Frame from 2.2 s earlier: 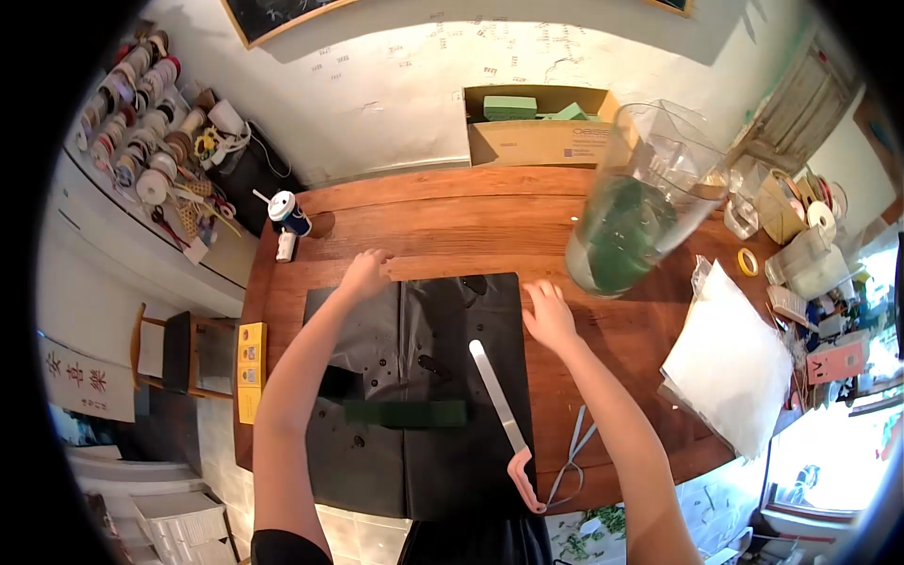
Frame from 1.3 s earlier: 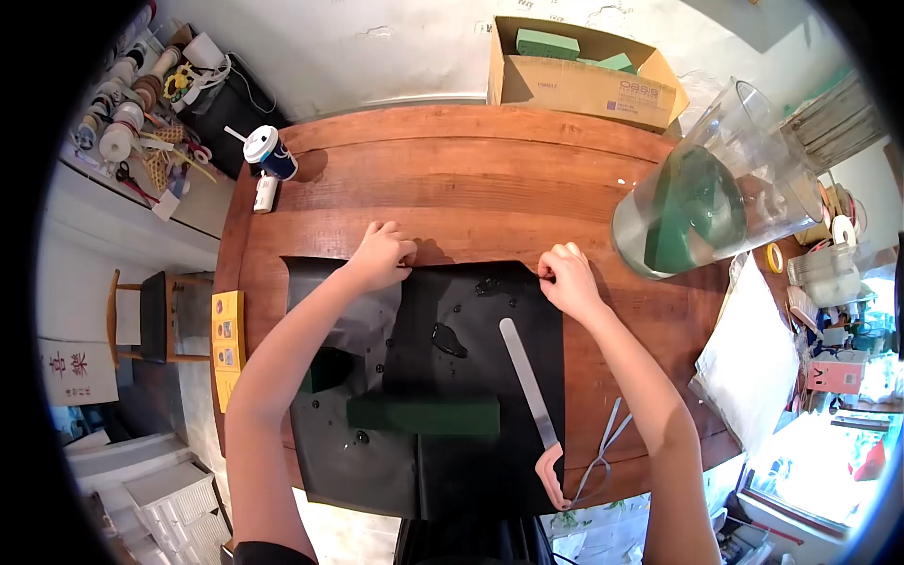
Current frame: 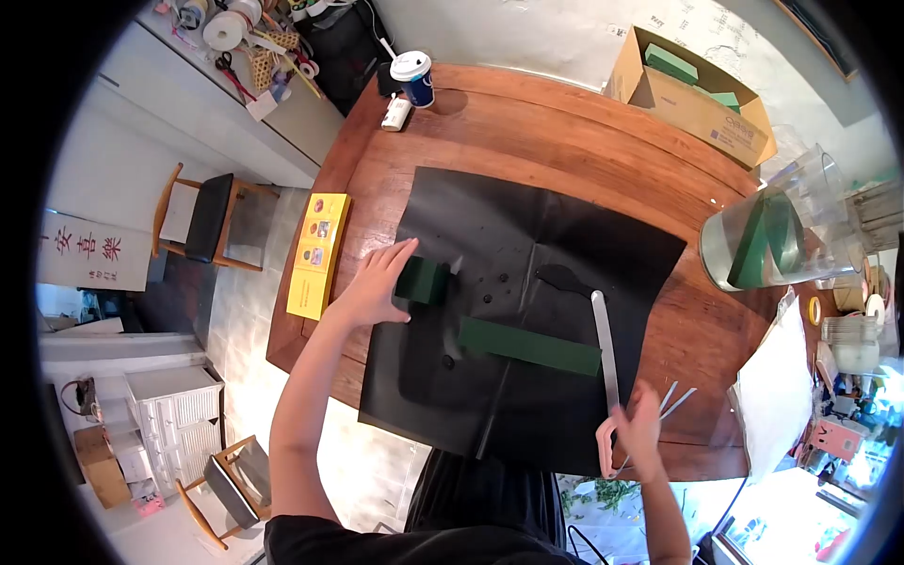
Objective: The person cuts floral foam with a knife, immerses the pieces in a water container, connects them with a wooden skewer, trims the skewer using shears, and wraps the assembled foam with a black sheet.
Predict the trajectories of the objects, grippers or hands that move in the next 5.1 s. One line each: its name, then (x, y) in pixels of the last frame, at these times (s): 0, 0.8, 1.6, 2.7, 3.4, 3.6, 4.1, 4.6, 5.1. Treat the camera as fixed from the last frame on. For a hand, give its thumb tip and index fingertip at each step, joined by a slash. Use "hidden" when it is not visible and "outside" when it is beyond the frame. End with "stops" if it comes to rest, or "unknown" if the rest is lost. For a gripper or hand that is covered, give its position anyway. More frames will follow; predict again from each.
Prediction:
long knife with pink handle: (610, 381) (635, 376) (642, 345) (506, 324) (496, 331) stops
small green foam block: (421, 281) (425, 284) (446, 320) stops
left hand: (405, 319)/(415, 241) (410, 308)/(421, 258) (435, 332)/(445, 289) (431, 314)/(419, 310) (432, 312)/(421, 314) (432, 312)/(420, 314) (432, 312)/(420, 314) (431, 312)/(421, 315) (442, 322)/(423, 284)
right hand: (617, 408)/(638, 384) (633, 448)/(638, 439) (639, 426)/(643, 415) (567, 348)/(576, 335) (558, 354)/(569, 342) (558, 355)/(569, 344) (556, 355)/(567, 341) (562, 357)/(572, 344) (565, 353)/(574, 341)

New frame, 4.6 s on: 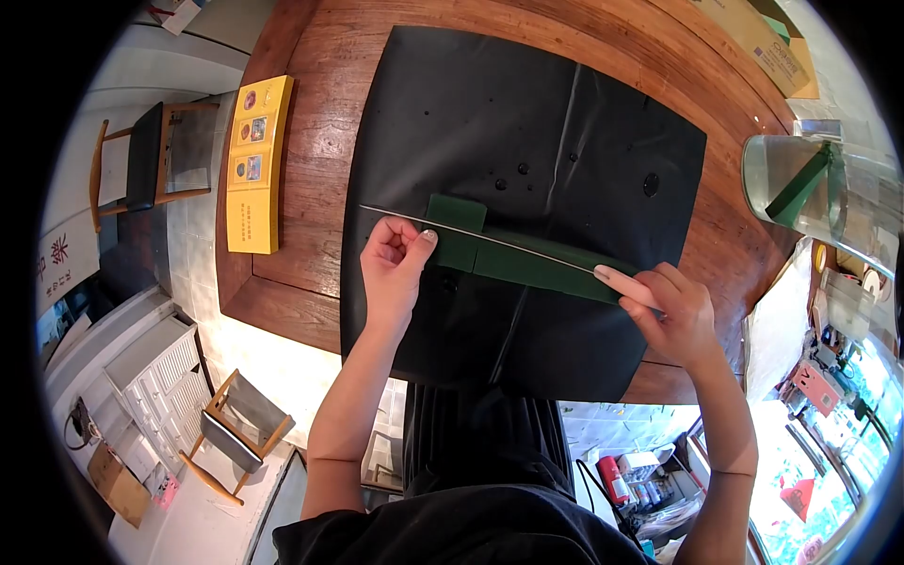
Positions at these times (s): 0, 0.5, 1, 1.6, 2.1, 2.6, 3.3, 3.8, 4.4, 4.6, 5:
long knife with pink handle: (520, 247) (523, 248) (527, 348) (526, 371) (514, 367) (515, 366) (515, 366) (515, 365) (513, 358) (513, 350) (514, 331)
metal shears: hidden hidden (686, 317) (639, 347) (634, 341) (634, 341) (634, 340) (634, 337) (634, 333) (634, 332) (633, 322)
small green foam block: (453, 236) (453, 236) (421, 322) (469, 350) stops
left hand: (431, 231)/(415, 238) (455, 253)/(428, 203) (412, 363)/(427, 289) (439, 369)/(449, 333) (413, 352)/(418, 352) (413, 350)/(417, 350) (411, 351)/(416, 350) (414, 348)/(418, 348) (417, 339)/(424, 342) (419, 331)/(426, 333) (430, 311)/(429, 315)
right hand: (627, 301)/(639, 284) (631, 298)/(645, 284) (624, 386)/(623, 363) (610, 399)/(617, 385) (613, 397)/(627, 384) (612, 395)/(626, 382) (611, 395)/(626, 383) (610, 394)/(624, 382) (605, 382)/(621, 375) (600, 373)/(596, 358) (585, 350)/(574, 336)

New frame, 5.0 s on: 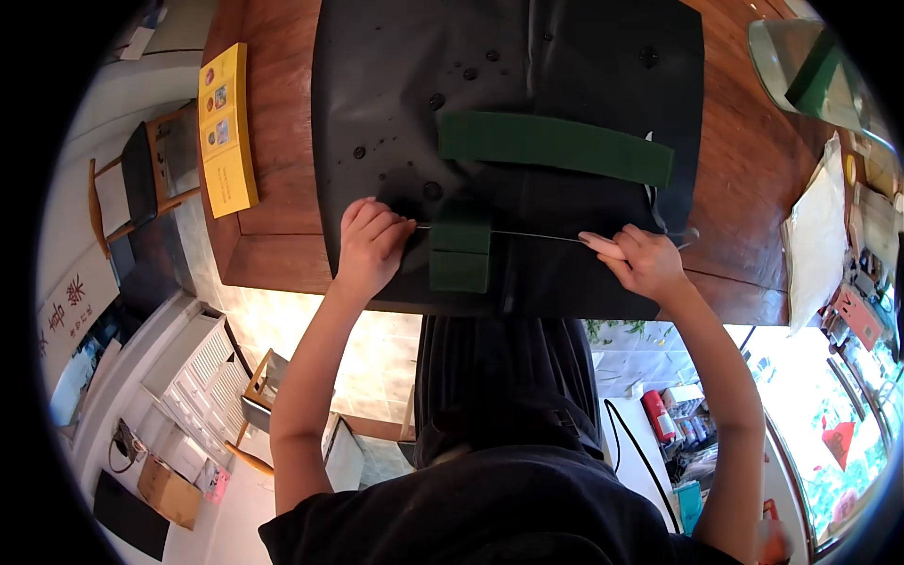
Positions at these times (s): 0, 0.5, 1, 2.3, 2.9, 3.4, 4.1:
long knife with pink handle: (511, 233) (542, 243) (730, 308) (772, 253) (765, 355) (663, 530) (692, 549)
metal shears: (655, 212) (667, 220) (762, 331) hidden hidden hidden outside
small green foam offcut: (460, 233) (463, 241) (463, 208) hidden hidden hidden hidden
left hand: (410, 223)/(408, 227) (465, 268)/(475, 219) (456, 238)/(463, 198) unknown
right hand: (603, 252)/(587, 235) (613, 269)/(614, 253) (744, 367)/(752, 358) (751, 325)/(767, 320) (743, 427)/(760, 409) (639, 552)/(650, 549) outside

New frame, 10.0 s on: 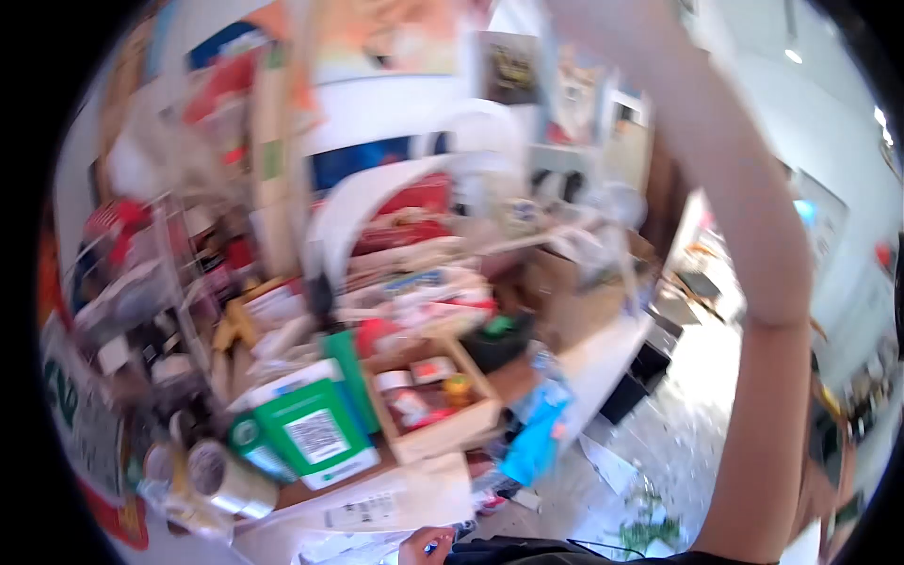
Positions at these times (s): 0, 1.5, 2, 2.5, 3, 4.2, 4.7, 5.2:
small green foam block: hidden (842, 393) (833, 410) (840, 414) (834, 421) (828, 426) stops
wooden skewer: hidden (829, 462) (847, 435) (843, 445) (839, 450) (849, 433) (832, 391) (830, 403)
left hand: (449, 541)/(450, 534) (821, 394)/(827, 388) (826, 412)/(834, 414) (837, 414)/(841, 416) (834, 419)/(838, 421) (844, 407)/(848, 406) (835, 381)/(834, 384) (831, 400)/(830, 403)
right hand: outside (825, 462)/(822, 463) (844, 432)/(842, 433) (838, 440)/(836, 442) (837, 446)/(836, 451) (848, 430)/(846, 433) (843, 401)/(847, 403) (833, 420)/(838, 420)

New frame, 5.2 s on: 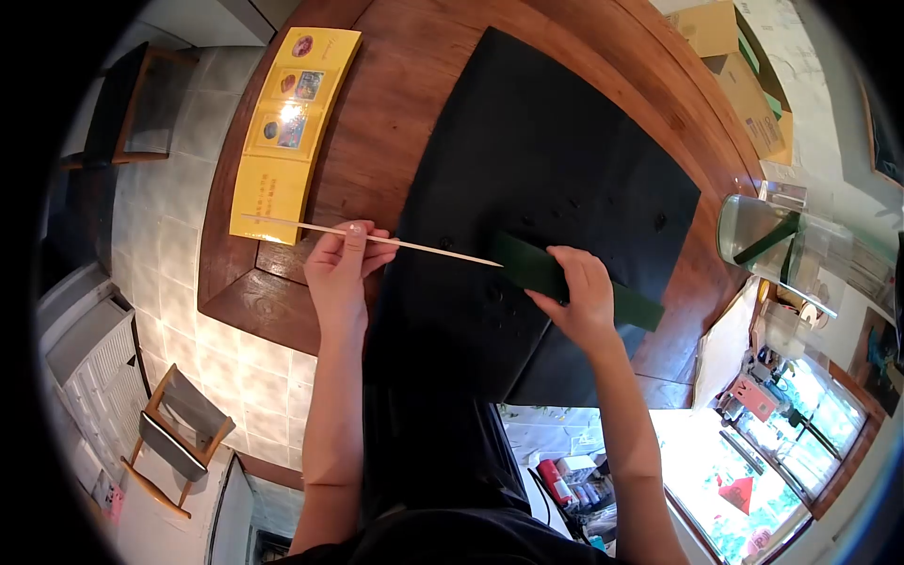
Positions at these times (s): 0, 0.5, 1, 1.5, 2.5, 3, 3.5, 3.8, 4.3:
small green foam block: (514, 258) (514, 262) (517, 267) (512, 266) (497, 258) (493, 255) (496, 251) (504, 253) (511, 255)
wooden skewer: (373, 239) (387, 231) (401, 233) (421, 232) (449, 239) (447, 241) (471, 244) (472, 244) (421, 230)
left hand: (352, 222)/(365, 223) (358, 212)/(372, 216) (381, 214)/(394, 219) (422, 244)/(420, 245) (469, 246)/(480, 242) (468, 249)/(480, 242) (462, 246)/(470, 240) (462, 244)/(467, 240) (388, 223)/(393, 219)
right hand: (534, 289)/(551, 251) (536, 292)/(553, 248) (536, 292)/(554, 249) (537, 295)/(556, 250) (557, 284)/(562, 279) (554, 279)/(561, 274) (537, 292)/(562, 264) (535, 289)/(558, 261) (540, 287)/(554, 258)

